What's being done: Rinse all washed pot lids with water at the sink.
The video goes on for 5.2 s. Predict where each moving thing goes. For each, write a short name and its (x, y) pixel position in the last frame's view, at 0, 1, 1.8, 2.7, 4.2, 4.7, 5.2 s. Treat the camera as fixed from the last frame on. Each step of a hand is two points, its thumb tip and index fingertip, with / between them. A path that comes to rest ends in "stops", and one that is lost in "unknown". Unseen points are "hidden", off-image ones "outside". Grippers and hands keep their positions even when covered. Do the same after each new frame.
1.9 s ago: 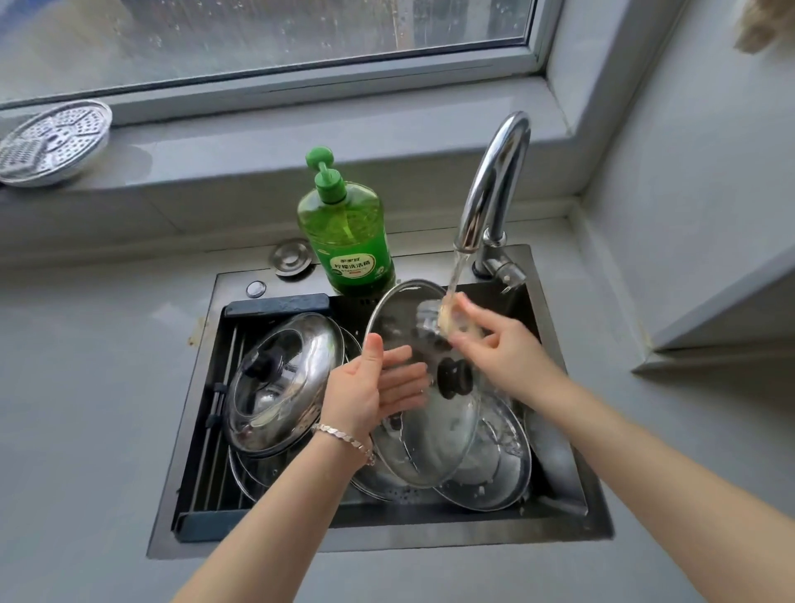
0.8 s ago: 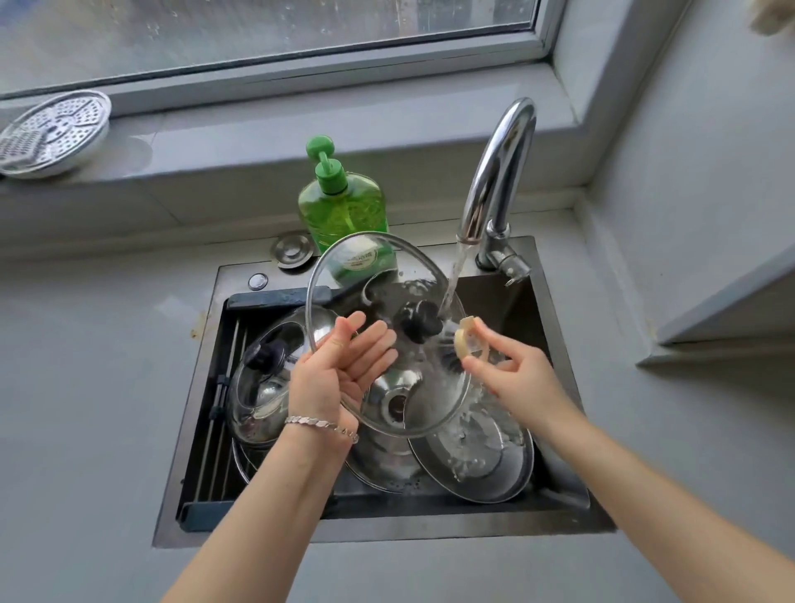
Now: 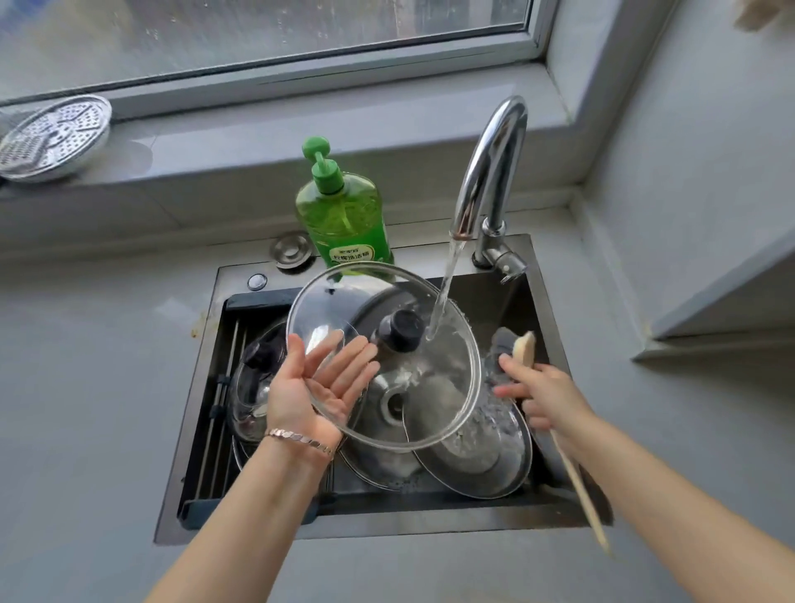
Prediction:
glass pot lid with black knob: (385, 356) (446, 368) (475, 385) (289, 438) (269, 409) stops
long-handled dish brush: (554, 429) (535, 436) (578, 399) (446, 483) (443, 430) (549, 451) (526, 398)
steel pot lid with white knob: (468, 438) (468, 438) (468, 438) (468, 438) (468, 438) (456, 430) (447, 383)
left hand: (300, 328)/(349, 339) (353, 322)/(351, 349) (439, 418)/(410, 374) (141, 446)/(212, 467) (349, 425)/(359, 422) (431, 458)/(431, 453) (404, 441)/(398, 386)
right hand: (497, 357)/(501, 367) (509, 369)/(503, 374) (522, 353)/(523, 335) (388, 402)/(386, 424) (418, 440)/(418, 440) (537, 463)/(538, 474) (541, 405)/(511, 381)

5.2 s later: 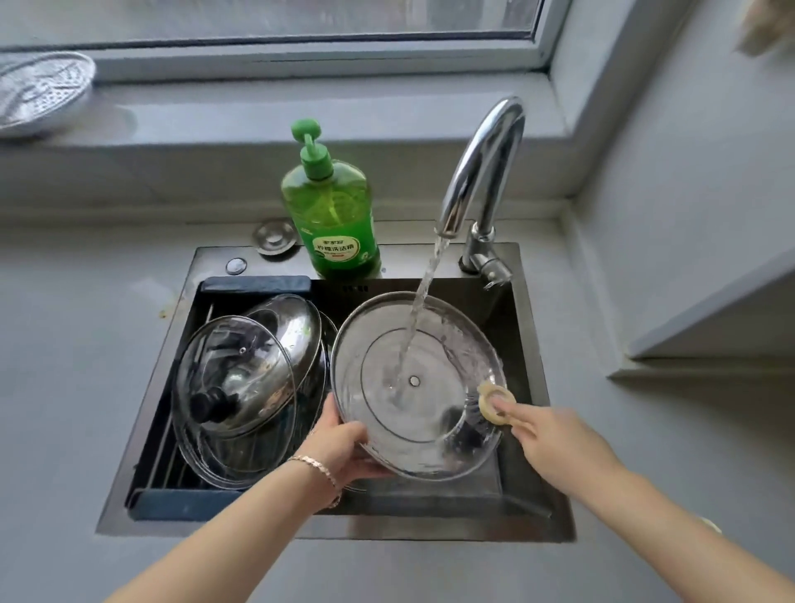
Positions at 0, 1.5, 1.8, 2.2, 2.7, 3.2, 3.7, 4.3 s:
long-handled dish brush: (499, 408) (492, 409) (499, 406) (468, 350) (424, 335) (432, 310) (475, 303) (460, 339)
steel pot lid with white knob: (416, 384) (415, 415) (427, 410) (446, 392) (395, 376) (399, 377) (399, 359) (377, 326)
left hand: (372, 442)/(371, 385) (386, 416)/(395, 411) (389, 405)/(399, 408) (460, 406)/(445, 420) (344, 306)/(374, 346) (391, 321)/(382, 366) (404, 368)/(407, 362) (371, 317)/(363, 312)
right hand: (515, 416)/(486, 389) (455, 433)/(470, 422) (475, 439)/(482, 435) (472, 374)/(446, 369) (427, 348)/(407, 323) (428, 312)/(421, 292) (475, 303)/(466, 289) (459, 340)/(453, 322)

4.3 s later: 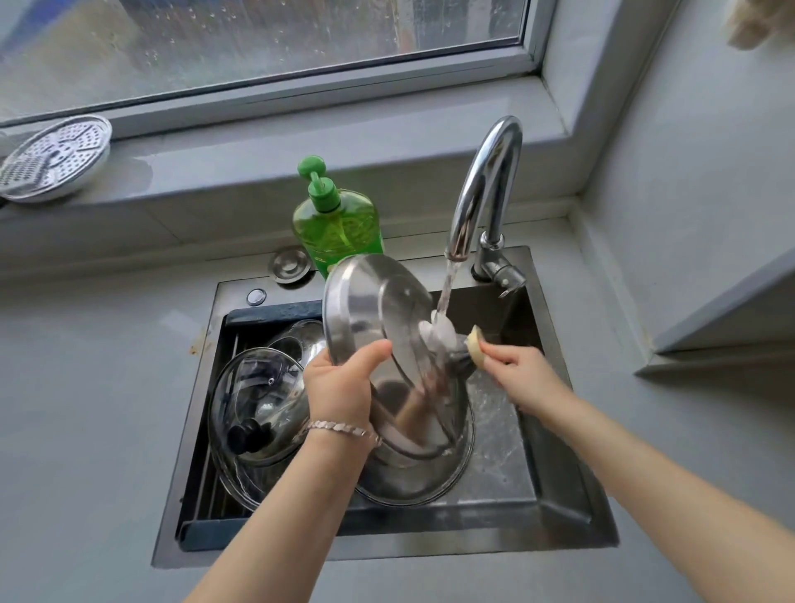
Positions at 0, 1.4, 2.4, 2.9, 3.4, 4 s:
long-handled dish brush: (479, 352) (568, 425) (606, 418) (518, 394) (480, 411) (467, 420)
steel pot lid with white knob: (397, 354) (447, 357) (440, 422) (370, 357) (243, 289) (259, 352)
left hand: (391, 343)/(382, 340) (335, 327)/(361, 329) (348, 398)/(345, 394) (296, 345)/(315, 298) (173, 295)/(178, 281) (233, 375)/(246, 359)
right hand: (479, 354)/(471, 335) (548, 347)/(536, 359) (533, 380)/(532, 373) (507, 415)/(493, 418) (471, 434)/(466, 446) (450, 428)/(451, 449)

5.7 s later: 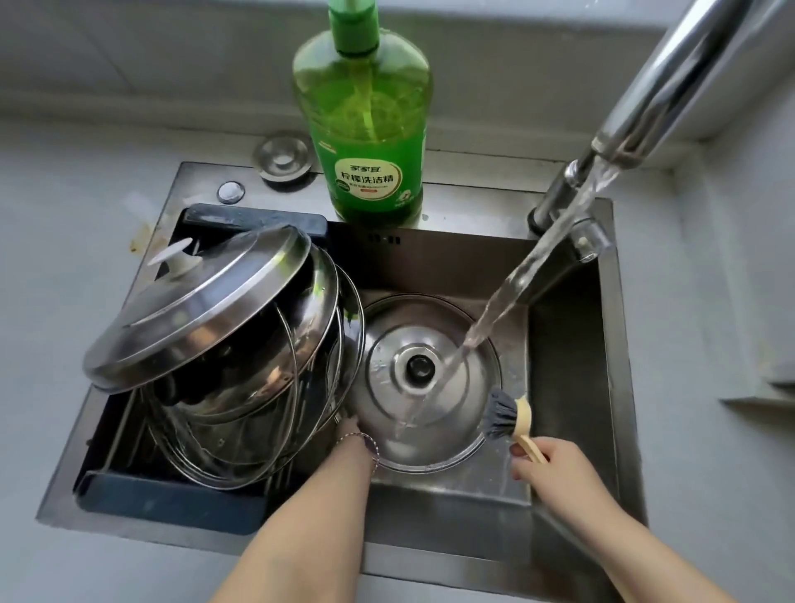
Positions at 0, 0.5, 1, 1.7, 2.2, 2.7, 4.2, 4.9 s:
long-handled dish brush: (529, 448) (602, 457) (594, 496) (554, 309) (594, 273) outside outside (551, 256)
large steel pot lid with black knob: (420, 380) (484, 452) hidden hidden hidden hidden hidden hidden
left hand: (359, 419)/(373, 426) (376, 392)/(396, 420) (384, 347)/(415, 388) (376, 308)/(367, 403) (386, 311)/(356, 421) (576, 382)/(546, 409) (308, 315)/(326, 355) (234, 299)/(249, 343)
right hand: (513, 474)/(505, 470) (587, 443)/(572, 400) (561, 482)/(526, 430) (507, 308)/(480, 266) (566, 276)/(556, 258) (633, 309)/(622, 375) (594, 384)/(516, 301) (543, 267)/(522, 210)

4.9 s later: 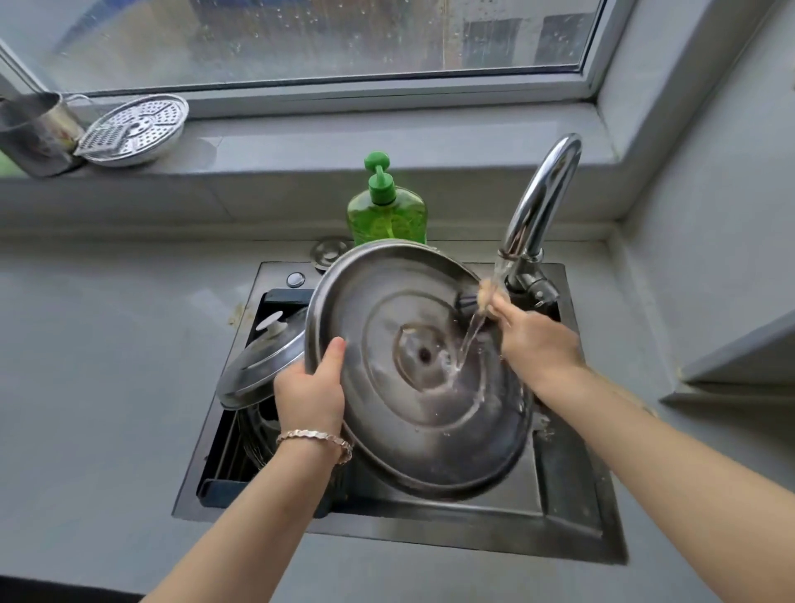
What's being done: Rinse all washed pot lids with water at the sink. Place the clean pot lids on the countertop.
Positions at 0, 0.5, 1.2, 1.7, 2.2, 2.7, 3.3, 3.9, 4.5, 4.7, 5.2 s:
long-handled dish brush: (494, 302) (625, 393) (595, 406) (524, 327) (575, 366) (565, 383) (630, 392) (612, 375) stops
large steel pot lid with black knob: (420, 366) (464, 341) (412, 369) (414, 361) (429, 368) (440, 384) (430, 385) (295, 334) (82, 286) (15, 239) (162, 281)
left hand: (338, 332)/(349, 351) (345, 342)/(380, 356) (346, 324)/(347, 334) (370, 306)/(363, 327) (410, 298)/(411, 316) (419, 311)/(419, 321) (402, 316)/(405, 326) (210, 229)/(213, 232) (32, 217)/(12, 212) (43, 184)/(22, 174) (185, 255)/(189, 234)
right hand: (502, 311)/(486, 278) (586, 311)/(586, 334) (560, 351)/(550, 364) (520, 279)/(516, 287) (576, 384)/(563, 384) (579, 394)/(570, 386) (640, 399)/(637, 413) (468, 342)/(448, 337) outside/(84, 237) (22, 284)/(37, 276) (205, 195)/(187, 207)

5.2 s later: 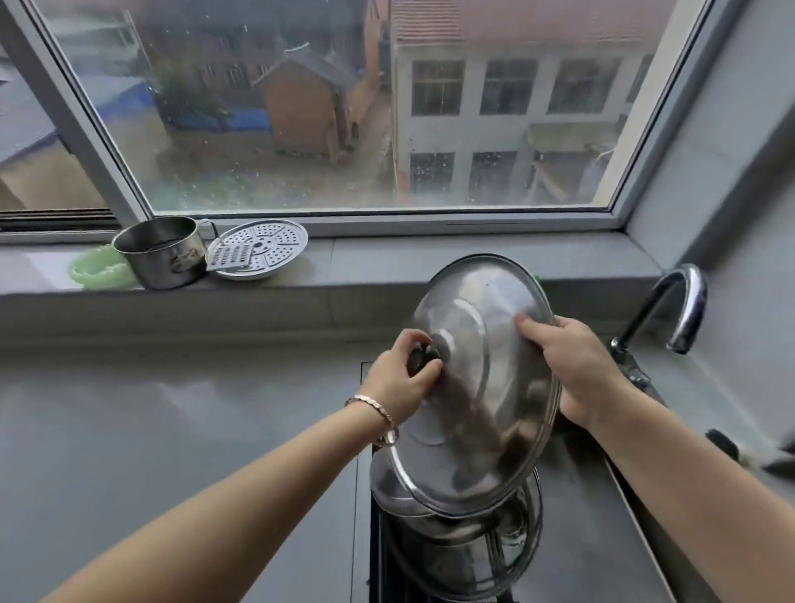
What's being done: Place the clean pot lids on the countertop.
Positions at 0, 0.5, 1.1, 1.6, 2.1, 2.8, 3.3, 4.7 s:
glass pot lid with black knob: (462, 547) (462, 547) (462, 547) hidden hidden hidden hidden (454, 502)
steel pot lid with white knob: (404, 487) (458, 457) (380, 381) (121, 417) (55, 403) (51, 401) (39, 395) hidden
large steel pot lid with black knob: (472, 385) (326, 448) (145, 467) outside outside outside outside hidden
left hand: (440, 361)/(433, 343) (338, 383)/(320, 377) (164, 416)/(146, 406) outside outside outside outside (464, 505)/(460, 483)
right hand: (506, 315)/(497, 325) (417, 402)/(414, 394) (344, 370)/(341, 356) (97, 400)/(111, 387) (40, 384)/(54, 375) (44, 388)/(59, 380) (44, 394)/(61, 385) (546, 490)/(536, 488)

